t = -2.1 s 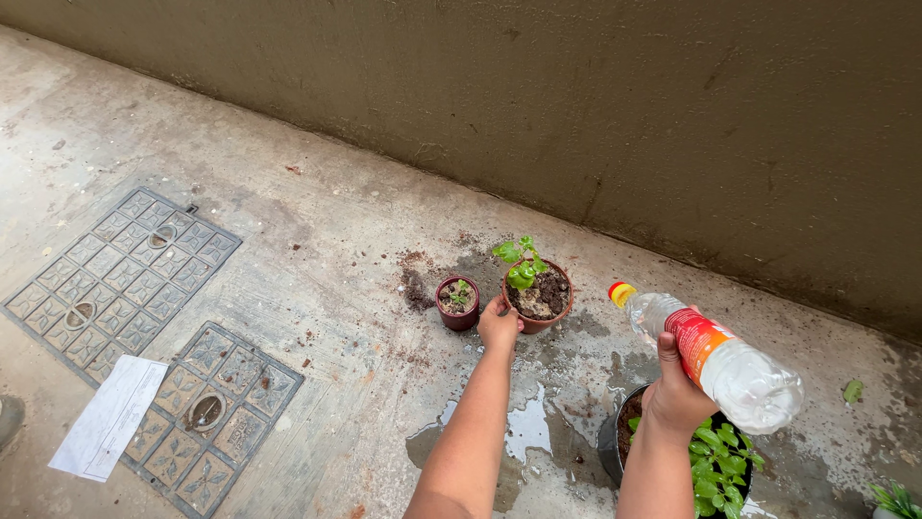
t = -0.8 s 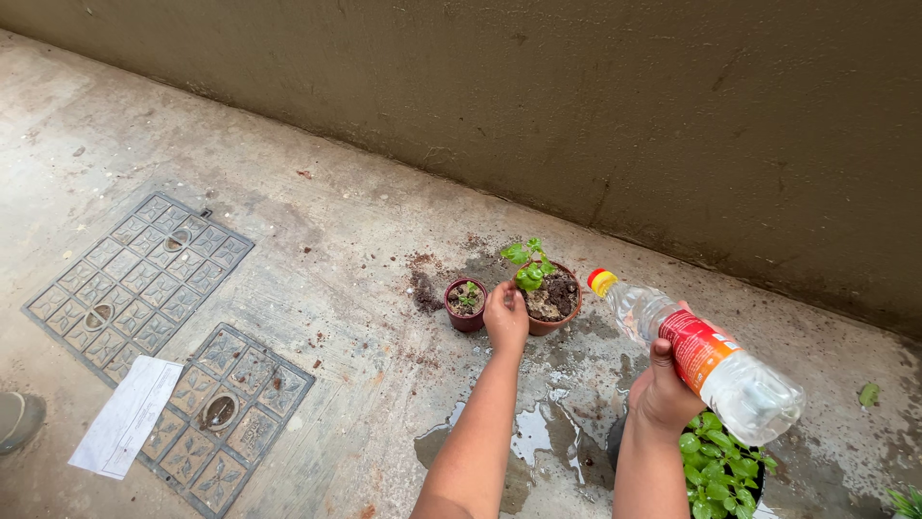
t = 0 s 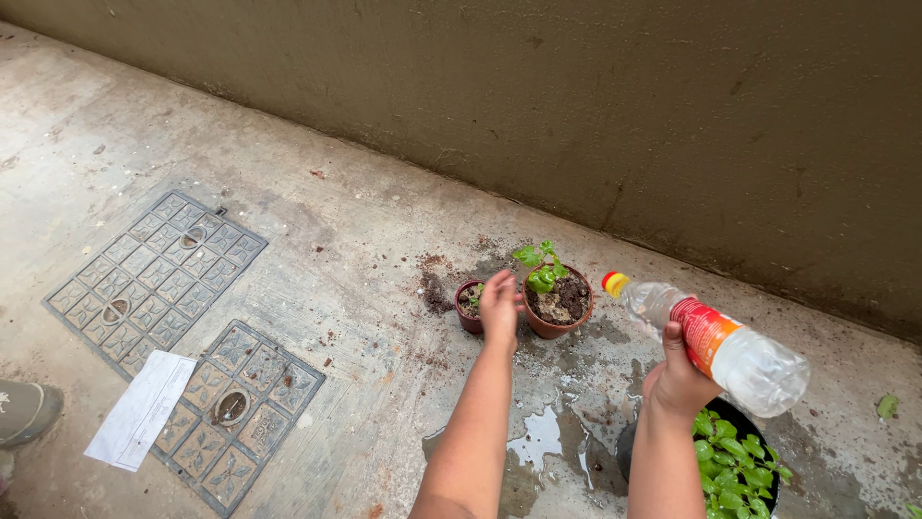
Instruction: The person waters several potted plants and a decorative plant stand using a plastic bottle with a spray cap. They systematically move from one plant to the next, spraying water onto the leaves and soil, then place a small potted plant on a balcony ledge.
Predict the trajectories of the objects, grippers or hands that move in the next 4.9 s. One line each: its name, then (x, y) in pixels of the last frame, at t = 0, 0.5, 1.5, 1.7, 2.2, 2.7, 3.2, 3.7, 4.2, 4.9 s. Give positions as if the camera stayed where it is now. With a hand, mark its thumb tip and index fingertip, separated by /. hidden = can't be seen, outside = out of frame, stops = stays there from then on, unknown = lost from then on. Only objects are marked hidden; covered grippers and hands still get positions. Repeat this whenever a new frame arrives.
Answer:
clear plastic bottle with red-orange label and spray cap: (706, 337) (690, 329) (629, 329) (590, 326) (565, 306) (559, 304) (558, 310) (573, 317) (666, 359) outside
left hand: (512, 284)/(509, 274) (511, 256)/(526, 252) (451, 297)/(442, 290) (460, 299)/(446, 294) (496, 319)/(462, 283) (495, 325)/(459, 286) (498, 325)/(462, 286) (495, 323)/(462, 288) (488, 319)/(465, 305) (598, 399)/(581, 383)
right hand: (672, 321)/(719, 313) (652, 320)/(709, 308) (594, 323)/(643, 311) (559, 324)/(605, 306) (535, 308)/(572, 285) (532, 304)/(562, 285) (533, 310)/(564, 292) (545, 316)/(579, 300) (649, 354)/(674, 344) outside

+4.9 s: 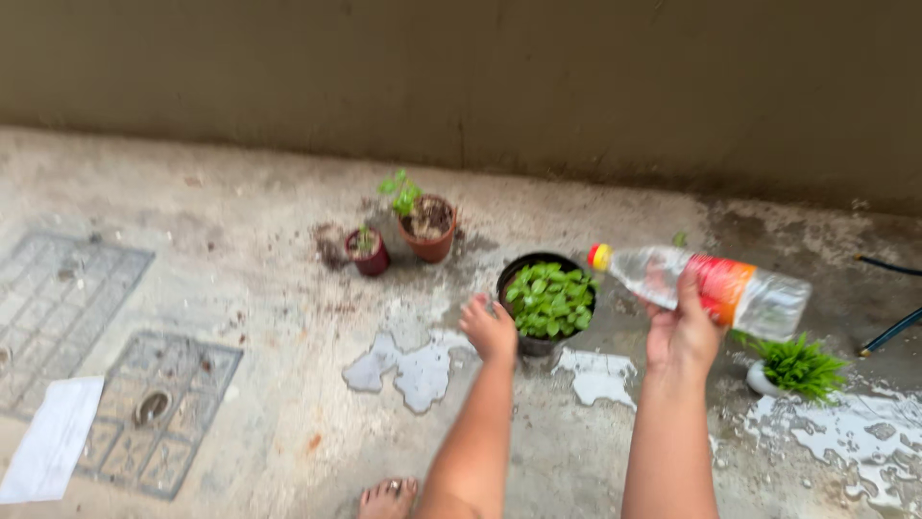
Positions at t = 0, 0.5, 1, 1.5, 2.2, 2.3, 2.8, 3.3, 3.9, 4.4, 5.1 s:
clear plastic bottle with red-orange label and spray cap: (703, 285) (734, 335) (709, 325) (713, 307) (730, 316) (735, 319) (726, 316) (753, 321) (720, 318) (736, 312) (702, 307)
left hand: (498, 305)/(482, 298) (510, 302)/(488, 287) (506, 300)/(495, 286) (500, 305)/(499, 290) (501, 299)/(511, 291) (500, 298)/(510, 291) (495, 298)/(511, 292) (493, 296)/(504, 282) stops
right hand: (691, 274)/(702, 264) (717, 317)/(742, 308) (685, 313)/(735, 306) (696, 299)/(745, 288) (711, 305)/(760, 299) (716, 307)/(767, 302) (712, 309)/(764, 301) (733, 306)/(792, 307) (697, 304)/(758, 300) (712, 298)/(767, 292) (679, 301)/(731, 285)

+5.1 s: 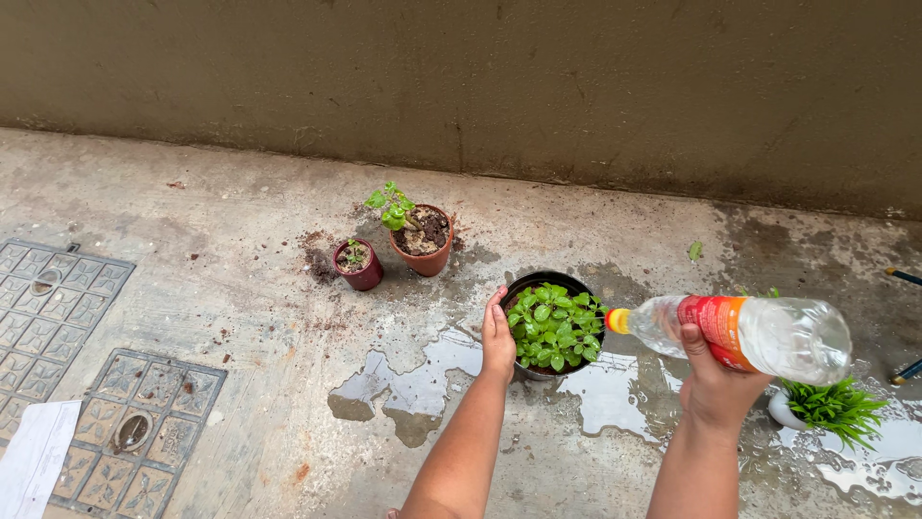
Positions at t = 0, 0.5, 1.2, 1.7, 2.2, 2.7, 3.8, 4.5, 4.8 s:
clear plastic bottle with red-orange label and spray cap: (720, 332) (740, 342) (747, 347) (768, 352) (751, 344) (777, 345) (756, 322) outside hidden
right hand: (694, 326)/(755, 307) (718, 338)/(769, 319) (721, 331)/(786, 326) (739, 332)/(800, 326) (730, 336)/(791, 323) (789, 337)/(778, 317) (788, 320)/(752, 294) outside unknown

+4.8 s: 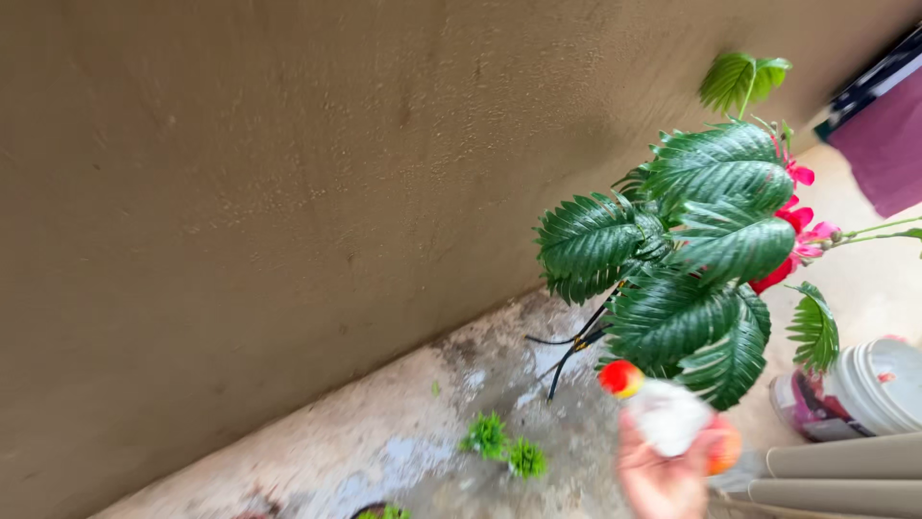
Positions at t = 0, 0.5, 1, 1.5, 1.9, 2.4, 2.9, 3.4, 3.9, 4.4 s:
clear plastic bottle with red-orange label and spray cap: (680, 424) outside outside outside outside outside outside outside outside outside
left hand: (361, 481)/(344, 455) outside (463, 515)/(432, 474) (694, 350)/(667, 315) (744, 293)/(714, 268) (678, 348)/(652, 322) (713, 340)/(697, 307) (717, 351)/(700, 306) (717, 348)/(694, 304) (729, 354)/(701, 313)
right hand: (720, 437)/(687, 400) outside outside outside outside outside outside outside outside outside

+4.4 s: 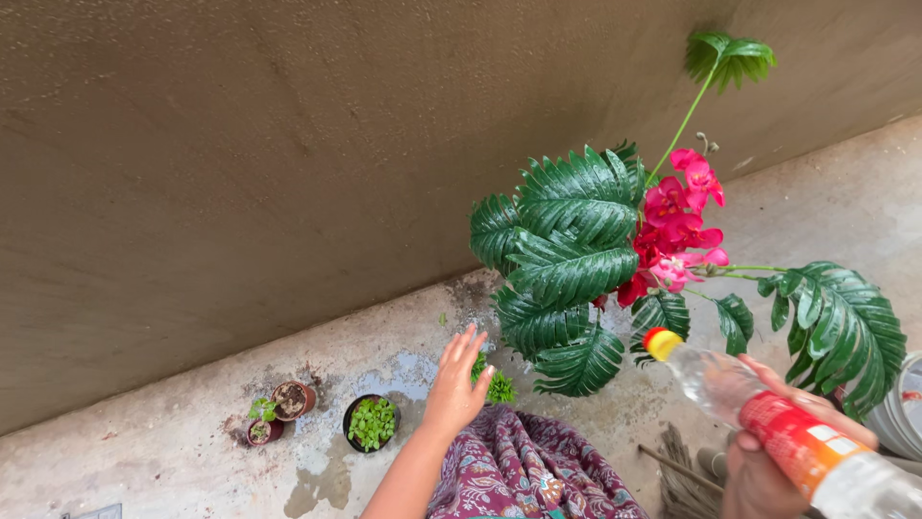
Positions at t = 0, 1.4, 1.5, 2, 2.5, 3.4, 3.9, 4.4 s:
clear plastic bottle with red-orange label and spray cap: (779, 431) (776, 430) (802, 424) (854, 406) (753, 391) (464, 392) (392, 369) (340, 371)
left hand: (490, 369)/(483, 334) (476, 377)/(469, 343) (465, 377)/(456, 345) (453, 379)/(442, 348) (464, 385)/(448, 352) (487, 393)/(467, 357) (426, 361)/(386, 335) (371, 359)/(332, 339)
right hand: (771, 423)/(810, 414) (739, 411)/(806, 394) (776, 397)/(836, 383) (820, 419)/(859, 364) (719, 372)/(775, 344) (506, 402)/(490, 354) (544, 402)/(541, 355) (550, 395)/(551, 347)

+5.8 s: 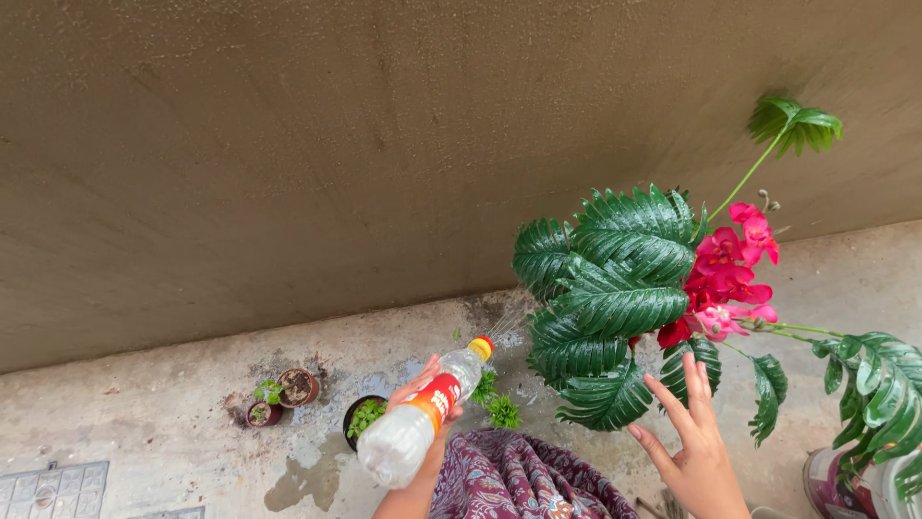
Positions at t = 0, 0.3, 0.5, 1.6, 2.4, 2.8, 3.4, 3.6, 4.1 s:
clear plastic bottle with red-orange label and spray cap: (429, 405) (428, 394) (433, 393) (442, 378) (443, 352) (429, 355) (484, 350) (477, 341) (441, 342)
left hand: (464, 407)/(426, 381) (456, 399)/(426, 372) (458, 404)/(433, 367) (440, 395)/(453, 347) (427, 349)/(448, 333) (420, 354)/(439, 336) (495, 355)/(487, 324) (479, 341)/(488, 315) (443, 338)/(448, 316)
right hand: (632, 428)/(646, 379) (627, 426)/(640, 376) (629, 426)/(644, 382) (629, 426)/(643, 383) (646, 439)/(662, 397) (644, 439)/(659, 397) (647, 441)/(663, 400) (652, 442)/(667, 400) (644, 444)/(659, 403)

